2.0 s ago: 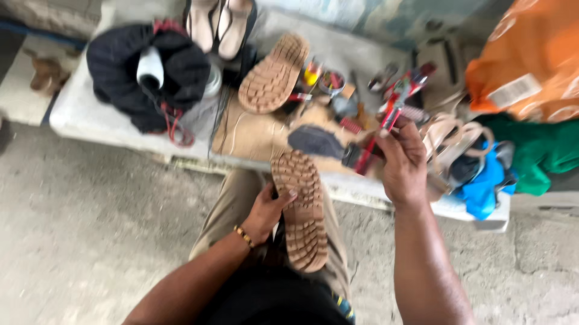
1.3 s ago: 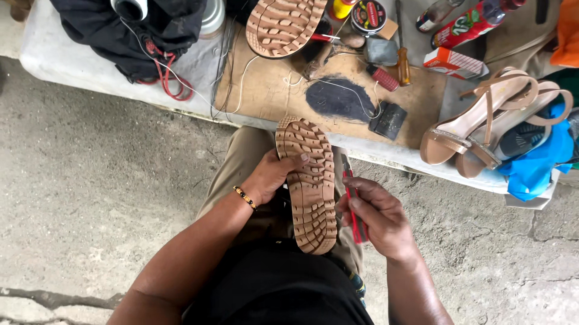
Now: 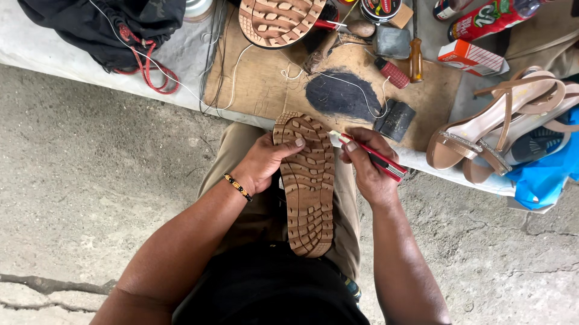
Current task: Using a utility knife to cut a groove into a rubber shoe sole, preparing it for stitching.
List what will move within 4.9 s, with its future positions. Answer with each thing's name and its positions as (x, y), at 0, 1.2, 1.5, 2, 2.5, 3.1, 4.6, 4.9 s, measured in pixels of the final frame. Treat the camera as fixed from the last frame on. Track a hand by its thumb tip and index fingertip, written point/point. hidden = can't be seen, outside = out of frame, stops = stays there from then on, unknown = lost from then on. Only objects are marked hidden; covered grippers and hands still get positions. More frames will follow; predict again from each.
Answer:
red utility knife: (373, 158) (360, 165) (357, 168) (369, 162) (355, 165) (364, 172) (367, 144) (363, 142)
right hand: (348, 146)/(348, 132) (339, 146)/(338, 141) (338, 150)/(337, 145) (343, 144)/(344, 139) (333, 146)/(333, 141) (344, 151)/(343, 142) (335, 131)/(337, 124) (331, 129)/(332, 122)

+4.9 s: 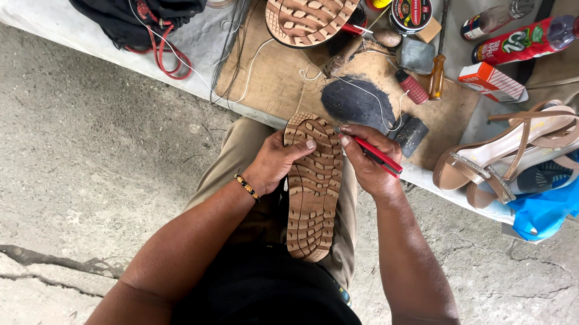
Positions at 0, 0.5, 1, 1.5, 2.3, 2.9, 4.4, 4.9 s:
shoe with tan treaded rubber sole: (313, 187) (314, 186) (313, 186) (310, 186) (296, 157) (298, 152) stops
red utility knife: (375, 153) (372, 158) (370, 166) (364, 170) (377, 138) (380, 144) (383, 149) (371, 146)
left hand: (325, 142)/(316, 137) (325, 140)/(317, 135) (325, 142)/(317, 136) (326, 143)/(317, 137) (320, 101)/(328, 63) (327, 119)/(338, 102) stops
right hand: (344, 136)/(346, 129) (343, 141)/(345, 135) (343, 147)/(345, 141) (341, 149)/(342, 145) (352, 118)/(354, 111) (358, 120)/(361, 113) (362, 121)/(366, 116) (353, 122)/(356, 116)

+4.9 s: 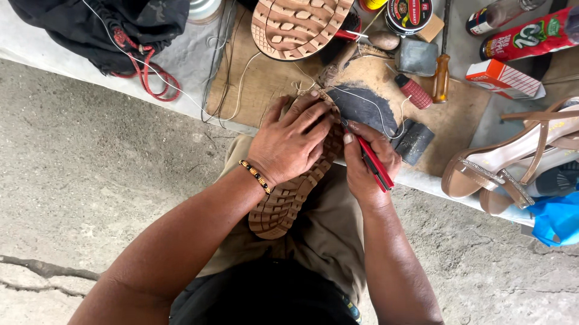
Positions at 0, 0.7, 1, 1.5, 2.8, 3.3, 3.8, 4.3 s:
shoe with tan treaded rubber sole: (297, 170) (298, 171) (297, 170) (297, 168) (298, 174) (290, 170) (295, 164) (276, 162)
red utility knife: (372, 161) (370, 176) (385, 154) (380, 148) (381, 179) (380, 183) (385, 176) (392, 178)
left hand: (321, 136)/(333, 117) (322, 138)/(333, 118) (322, 137)/(331, 118) (321, 135)/(332, 117) (316, 138)/(327, 125) (315, 182)/(325, 131) (314, 191)/(328, 149) (305, 185)/(330, 146)
right hand: (351, 136)/(354, 129) (352, 148)/(350, 138) (356, 131)/(358, 126) (351, 128)/(353, 122) (365, 163)/(361, 153) (357, 166)/(361, 157) (368, 161)/(368, 155) (364, 164)/(380, 141)

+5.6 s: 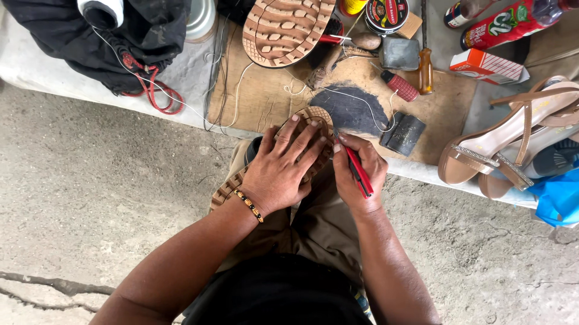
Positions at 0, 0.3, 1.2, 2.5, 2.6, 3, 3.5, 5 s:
shoe with tan treaded rubber sole: (276, 167) (275, 168) (277, 166) (276, 166) (276, 164) (276, 165) (275, 165) (243, 143)
red utility knife: (356, 169) (351, 170) (364, 169) (377, 172) (375, 165) (363, 166) (395, 151) (364, 129)
left hand: (303, 180)/(324, 138) (303, 180)/(323, 138) (305, 178)/(324, 137) (306, 179)/(325, 136) (306, 180)/(325, 136) (305, 179)/(325, 137) (306, 178)/(323, 137) (280, 175)/(302, 145)
right hand: (341, 148)/(341, 142) (338, 149)/(341, 143) (346, 145)/(349, 141) (355, 143)/(362, 137) (352, 140)/(355, 134) (343, 147)/(343, 140) (370, 128)/(376, 121) (328, 124)/(333, 115)

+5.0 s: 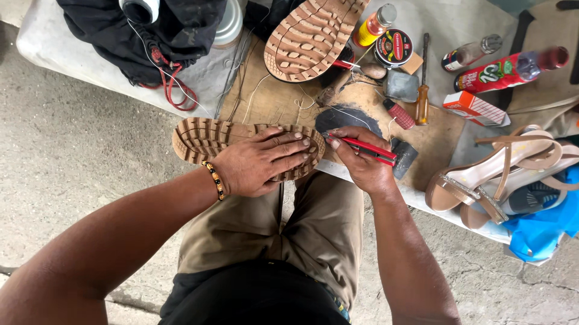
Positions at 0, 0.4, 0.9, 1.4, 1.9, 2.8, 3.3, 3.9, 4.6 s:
shoe with tan treaded rubber sole: (249, 147) (248, 148) (249, 147) (249, 149) (248, 149) (249, 153) (258, 161) (263, 165) (263, 166)
red utility knife: (365, 148) (360, 143) (359, 141) (359, 141) (359, 151) (357, 170) (369, 149) (364, 166) (357, 181)
left hand: (279, 182)/(304, 156) (277, 183)/(304, 158) (277, 181)/(305, 157) (277, 182)/(305, 156) (278, 181)/(305, 156) (285, 184)/(308, 156) (302, 183)/(320, 149) (311, 172)/(323, 143) (310, 172)/(323, 145)
right hand: (332, 139)/(337, 132) (327, 136)/(330, 129) (325, 134)/(327, 128) (327, 137)/(328, 130) (330, 142)/(332, 136) (334, 152)/(335, 147) (344, 138)/(344, 132) (342, 149)/(342, 142) (342, 164)/(343, 160)

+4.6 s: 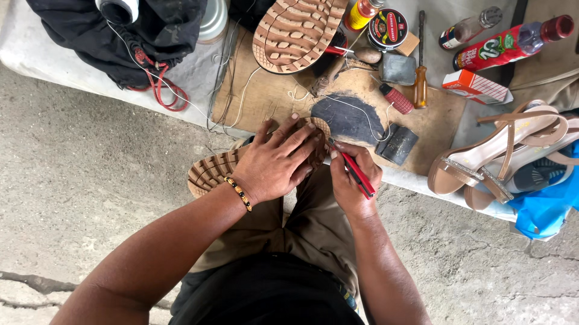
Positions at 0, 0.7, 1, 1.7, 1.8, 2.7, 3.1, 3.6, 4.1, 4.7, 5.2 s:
shoe with tan treaded rubber sole: (261, 162) (274, 177) (274, 181) (334, 136) (336, 136) (352, 158) (360, 165) (361, 167) (362, 166) (365, 166) (342, 140)
red utility knife: (356, 172) (392, 202) (418, 224) (386, 201) (374, 189) (354, 208) (359, 225) (358, 227) (356, 229) (353, 239) (398, 272)
left hand: (309, 165)/(319, 137) (315, 163)/(318, 119) (326, 153)/(316, 136) (298, 153)/(286, 137) (292, 151)/(288, 139) (297, 165)/(300, 175) (310, 177)/(312, 185) (309, 176)/(312, 186) (311, 170)/(317, 183) (317, 172)/(323, 183) (292, 139)/(283, 157)
right hand: (340, 155)/(341, 151) (366, 180)/(367, 175) (386, 200)/(386, 190) (355, 180)/(354, 166) (347, 169)/(345, 157) (325, 178)/(324, 172) (331, 197)/(332, 191) (328, 200)/(330, 195) (328, 202)/(328, 200) (325, 208)/(326, 207) (363, 256)/(362, 246)

